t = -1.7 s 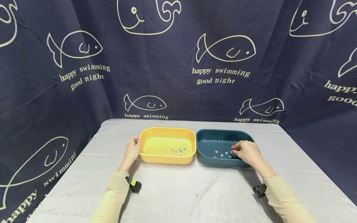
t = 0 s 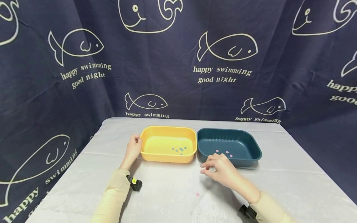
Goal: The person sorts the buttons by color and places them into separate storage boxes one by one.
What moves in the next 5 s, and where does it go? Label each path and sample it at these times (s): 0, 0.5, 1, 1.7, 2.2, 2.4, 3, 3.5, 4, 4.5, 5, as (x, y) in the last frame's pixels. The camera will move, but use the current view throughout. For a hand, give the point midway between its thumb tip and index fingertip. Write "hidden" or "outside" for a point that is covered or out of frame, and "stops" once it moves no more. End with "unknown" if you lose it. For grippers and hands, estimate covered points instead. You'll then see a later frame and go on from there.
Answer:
small pink button: (197, 195) (197, 195) (197, 195) hidden hidden hidden hidden hidden (196, 195) (202, 157) (204, 142)
right hand: (204, 170) (200, 184) (200, 193) (201, 198) (201, 198) (201, 198) (200, 196) (200, 196) (200, 194) (205, 158) (208, 142)

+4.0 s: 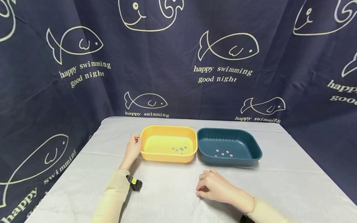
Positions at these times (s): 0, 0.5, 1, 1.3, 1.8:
small pink button: (197, 195) (203, 158) (205, 142) (208, 143) (210, 144)
right hand: (200, 194) (205, 159) (208, 142) (211, 143) (212, 145)

